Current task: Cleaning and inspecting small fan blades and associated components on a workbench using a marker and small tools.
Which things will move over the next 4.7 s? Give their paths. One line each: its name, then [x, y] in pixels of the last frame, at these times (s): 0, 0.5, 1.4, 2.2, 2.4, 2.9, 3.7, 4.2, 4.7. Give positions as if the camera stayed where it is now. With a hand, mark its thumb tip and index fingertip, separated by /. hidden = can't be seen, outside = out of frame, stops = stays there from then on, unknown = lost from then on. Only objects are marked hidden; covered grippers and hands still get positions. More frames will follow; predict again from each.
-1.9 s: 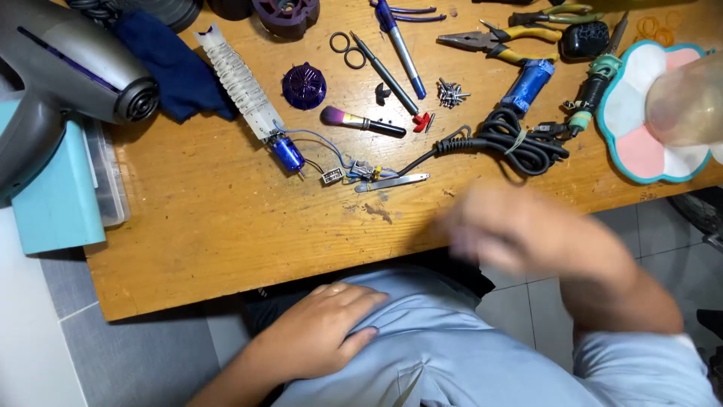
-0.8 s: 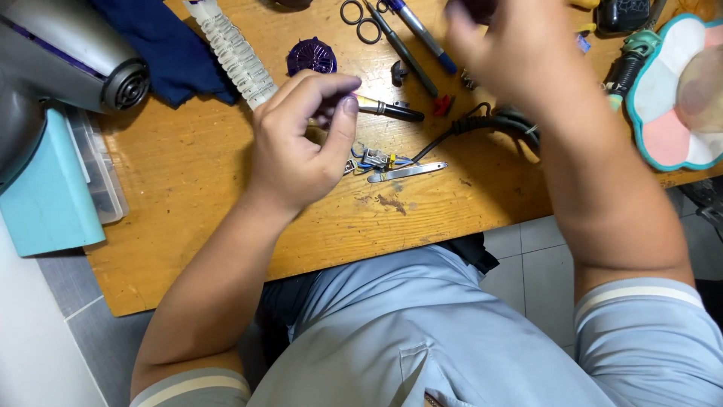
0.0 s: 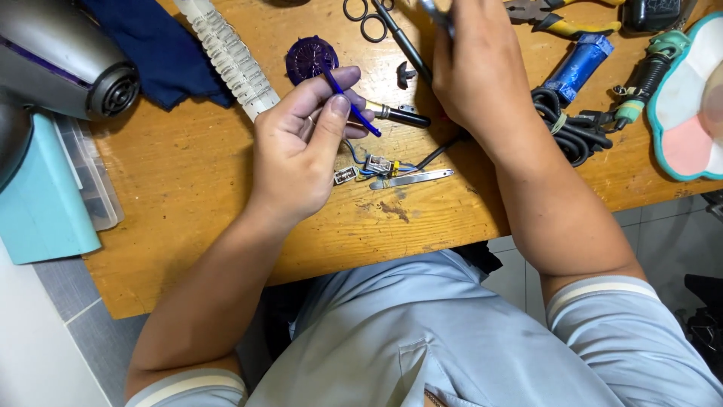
thin curved purple plastic strip: [349, 102] [335, 90] [334, 87] [357, 106] [385, 122] [395, 126] [375, 107] [389, 118] [388, 121]
silver and blue marker: [438, 16] [456, 42] [456, 62] [469, 69] [459, 102] [464, 89] [538, 95] [519, 126] [513, 132]
blue marker cap: [431, 14] [432, 18] [416, 39] [379, 66] stops
left hand: [344, 102]/[356, 74] [334, 96]/[352, 64] [343, 98]/[352, 74] [374, 123]/[373, 93] [391, 145]/[392, 124] [391, 150]/[397, 129] [371, 131]/[391, 117] [378, 143]/[396, 135] [378, 143]/[397, 135]
right hand: [448, 27]/[442, 0] [442, 41]/[443, 35] [433, 64]/[452, 23] [433, 68]/[460, 19] [408, 115]/[450, 31] [413, 99]/[458, 33] [497, 102]/[475, 75] [461, 120]/[474, 100] [449, 122]/[459, 108]

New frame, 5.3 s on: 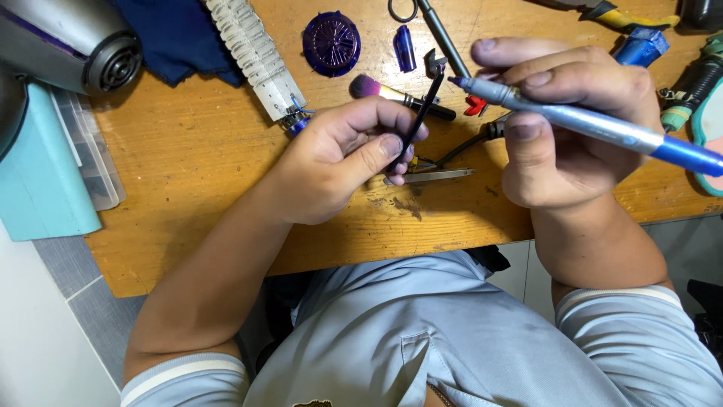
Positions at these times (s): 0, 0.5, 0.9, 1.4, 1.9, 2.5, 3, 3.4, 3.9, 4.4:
thin curved purple plastic strip: [421, 115] [425, 123] [425, 122] [426, 126] [425, 126] [419, 124] [417, 117] [414, 115] [413, 112] [410, 105]
silver and blue marker: [590, 124] [601, 128] [593, 139] [590, 147] [585, 151] [570, 151] [556, 151] [542, 157] [543, 153] [527, 160]
left hand: [398, 144]/[419, 133] [400, 150]/[418, 139] [401, 150]/[419, 141] [402, 153]/[420, 142] [402, 153]/[418, 145] [397, 146]/[419, 139] [398, 142]/[421, 133] [395, 138]/[418, 128] [393, 135]/[418, 125] [391, 132]/[413, 115]
right hand: [523, 106]/[538, 89] [522, 112]/[545, 92] [515, 123]/[531, 102] [513, 132]/[524, 109] [506, 138]/[513, 115] [492, 137]/[501, 115] [481, 129]/[488, 119] [474, 133]/[481, 117] [469, 135]/[480, 124] [458, 138]/[468, 126]

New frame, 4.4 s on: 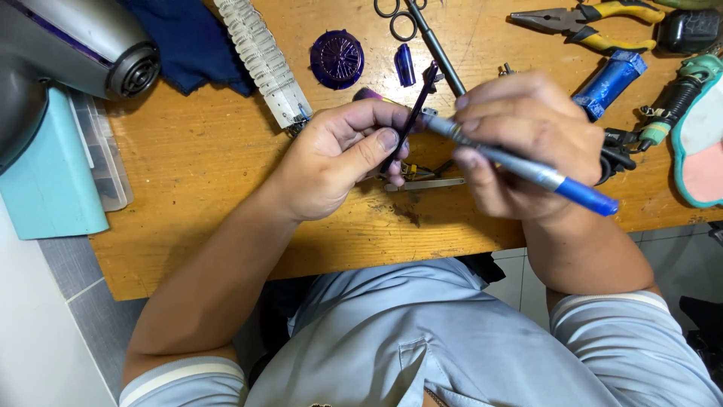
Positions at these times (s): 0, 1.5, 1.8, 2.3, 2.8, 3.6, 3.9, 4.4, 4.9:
thin curved purple plastic strip: [412, 116] [410, 112] [410, 111] [410, 109] [410, 109] [390, 87] [376, 82] [382, 86] [407, 77]
silver and blue marker: [520, 165] [511, 170] [517, 161] [513, 164] [504, 174] [504, 131] [457, 138] [459, 148] [489, 134]
left hand: [394, 140]/[414, 126] [387, 138]/[410, 114] [387, 137]/[409, 110] [386, 137]/[409, 105] [387, 137]/[410, 100] [377, 120]/[388, 60] [368, 109]/[365, 45] [382, 119]/[372, 52] [395, 131]/[402, 120]
right hand: [458, 145]/[466, 135] [454, 150]/[461, 135] [455, 146]/[464, 136] [448, 153]/[458, 144] [442, 160]/[448, 148] [456, 135]/[471, 107] [390, 177]/[441, 119] [398, 155]/[442, 124] [419, 140]/[474, 110]

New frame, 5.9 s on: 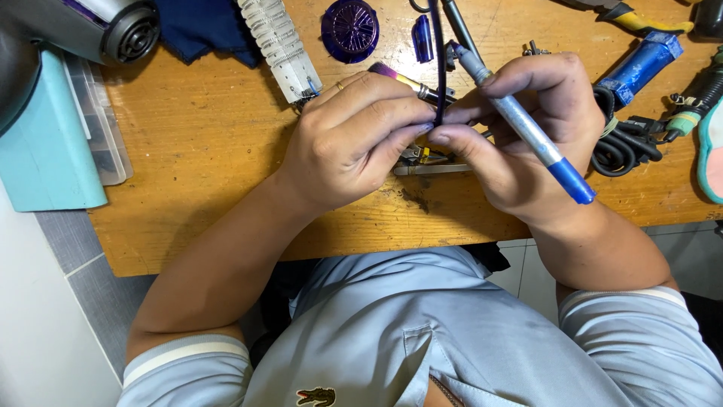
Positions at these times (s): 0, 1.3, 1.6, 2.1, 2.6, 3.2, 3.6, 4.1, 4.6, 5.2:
thin curved purple plastic strip: [439, 59] [461, 70] [468, 75] [466, 77] [465, 70] [461, 60] stops
silver and blue marker: [523, 124] [595, 133] [598, 140] [589, 155] [573, 167] [563, 167] [553, 175] [546, 184] stops
left hand: [423, 116]/[428, 112] [417, 131]/[418, 129] [418, 133]/[419, 132] [418, 132]/[420, 129] [418, 128]/[421, 126] [417, 123]/[420, 120] stops
right hand: [434, 137]/[499, 90] [545, 128]/[532, 91] [546, 131]/[532, 94] [532, 141]/[521, 108] [515, 150]/[507, 123] [499, 153]/[495, 134] [497, 155]/[495, 131] [489, 168]/[482, 142] [485, 177]/[478, 154] [487, 171]/[484, 147]

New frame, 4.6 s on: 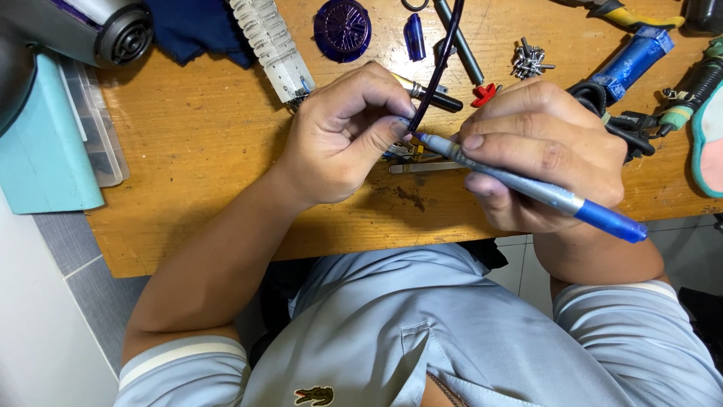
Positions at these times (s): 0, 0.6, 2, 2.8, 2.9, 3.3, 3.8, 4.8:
thin curved purple plastic strip: [445, 58] [445, 58] [452, 69] [457, 74] [459, 77] [466, 95] [468, 96] [421, 60]
silver and blue marker: [530, 185] [533, 183] [561, 164] [581, 154] [564, 169] [635, 131] [653, 116] [543, 168]
left hand: [407, 118]/[408, 116] [408, 118]/[407, 117] [404, 127]/[403, 124] [406, 131]/[407, 128] [407, 132]/[410, 131] [415, 137]/[417, 142] [415, 138]/[418, 144] [402, 118]/[403, 113]
right hand: [474, 173]/[468, 151] [476, 167]/[473, 144] [503, 155]/[501, 127] [521, 140]/[516, 119] [510, 146]/[507, 122] [588, 106]/[577, 72] [597, 93]/[586, 62] [478, 156]/[474, 133]

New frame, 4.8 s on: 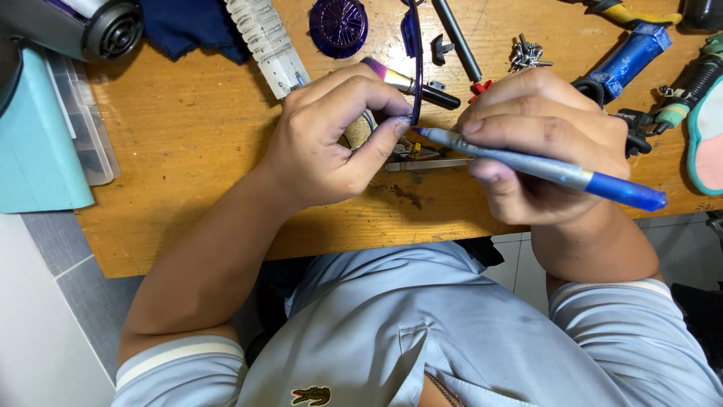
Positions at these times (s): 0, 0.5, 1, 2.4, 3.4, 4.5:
thin curved purple plastic strip: [419, 57] [416, 61] [432, 63] [431, 64] [443, 75] [452, 89]
silver and blue marker: [542, 167] [548, 152] [558, 158] [560, 152] [589, 131] [616, 114]
left hand: [400, 116]/[401, 110] [405, 112]/[401, 116] [404, 111]/[404, 115] [407, 115]/[405, 123] [408, 127]/[410, 139] [416, 142]/[417, 154]
right hand: [477, 154]/[472, 131] [481, 143]/[473, 120] [490, 147]/[482, 119] [492, 139]/[484, 115] [518, 120]/[508, 96] [553, 104]/[534, 82]

